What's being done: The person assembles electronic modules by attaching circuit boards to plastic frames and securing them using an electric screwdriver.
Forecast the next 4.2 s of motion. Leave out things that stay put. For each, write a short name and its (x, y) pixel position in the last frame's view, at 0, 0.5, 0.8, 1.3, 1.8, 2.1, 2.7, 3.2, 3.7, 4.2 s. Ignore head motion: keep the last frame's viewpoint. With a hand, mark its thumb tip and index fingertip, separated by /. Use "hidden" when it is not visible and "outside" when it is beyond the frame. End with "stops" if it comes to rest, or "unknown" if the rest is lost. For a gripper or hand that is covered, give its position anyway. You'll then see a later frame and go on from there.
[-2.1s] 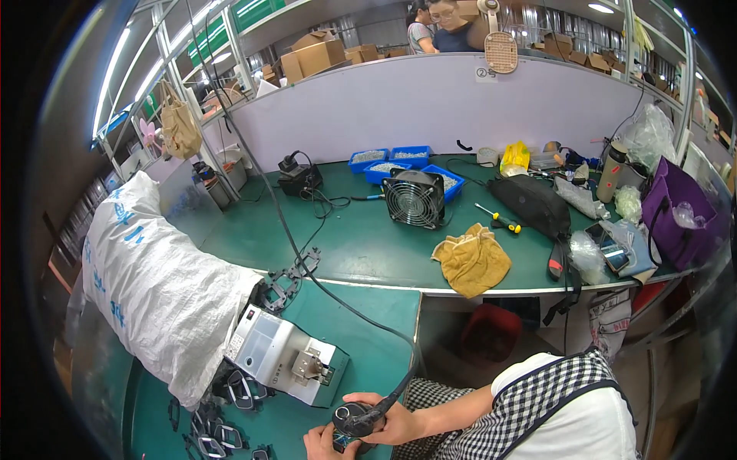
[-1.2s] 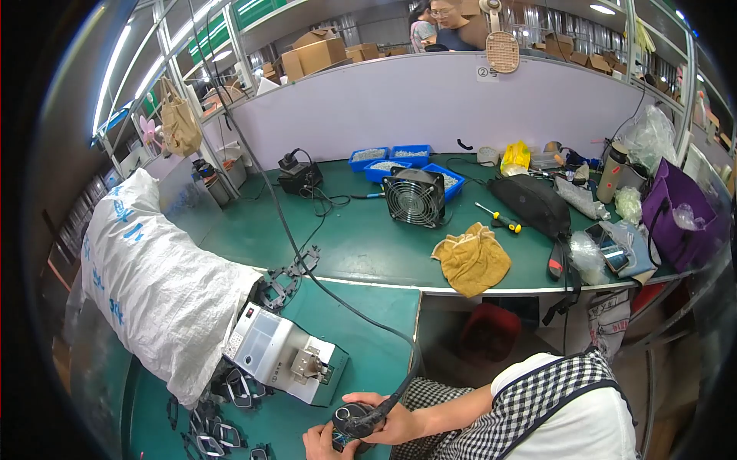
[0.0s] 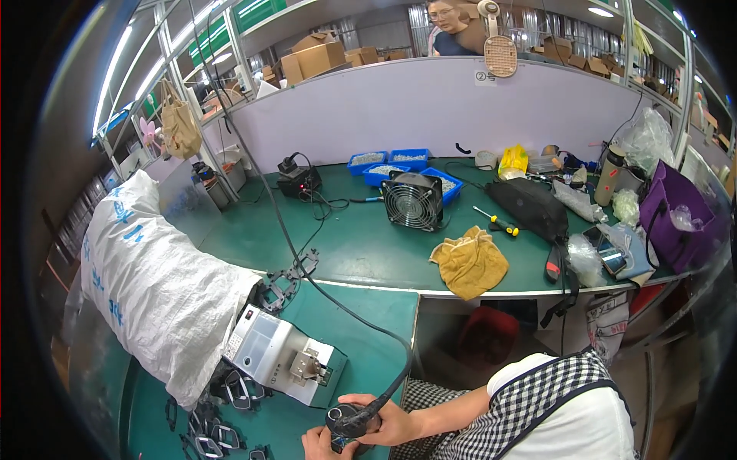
black electric screwdriver: (347, 422) (347, 423) (347, 424) (346, 425) (346, 426) (348, 425) (351, 428) (355, 427) (371, 419) (382, 419)
left hand: (356, 444)/(333, 430) (354, 444)/(333, 431) (355, 443)/(334, 433) (355, 443)/(334, 434) (354, 443)/(334, 433) (354, 442)/(335, 434) (355, 442)/(335, 435) (336, 444)/(312, 428) outside outside

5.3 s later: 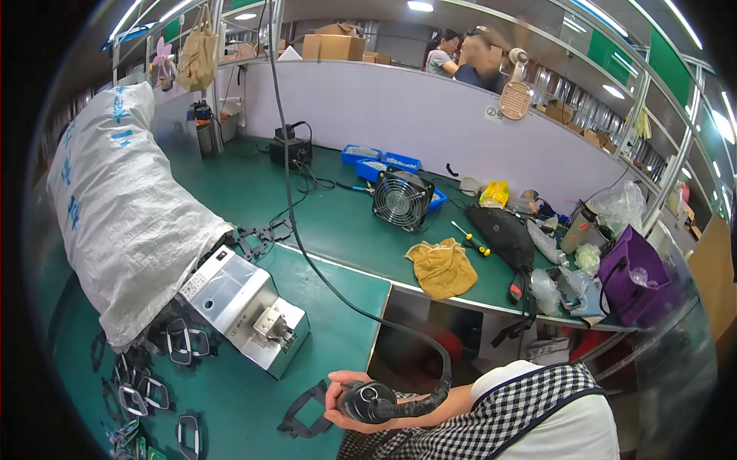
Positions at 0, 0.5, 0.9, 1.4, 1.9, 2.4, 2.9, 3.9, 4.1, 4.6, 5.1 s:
black electric screwdriver: (367, 404) (367, 402) (365, 401) (364, 401) (361, 400) (348, 389) (275, 115) (320, 334) (321, 344) (334, 353) (345, 352)
right hand: (329, 414)/(332, 372) (326, 415)/(329, 373) (326, 416)/(329, 372) (326, 415)/(330, 372) (325, 416)/(329, 370) (317, 405)/(318, 359) (284, 162)/(328, 87) (305, 364)/(304, 321) (308, 368)/(306, 326) (321, 382)/(302, 327) (331, 385)/(305, 339)

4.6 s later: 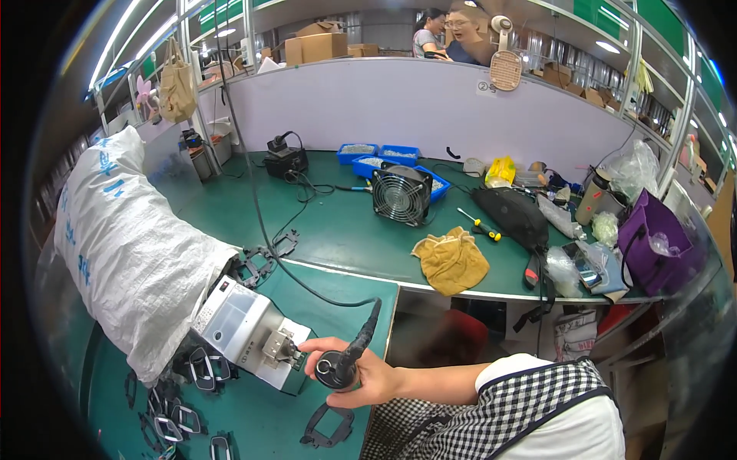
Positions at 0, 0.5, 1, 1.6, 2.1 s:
right hand: (328, 400)/(303, 350) (336, 404)/(307, 361) (330, 406)/(304, 363) (330, 402)/(313, 361) (331, 391)/(319, 357)

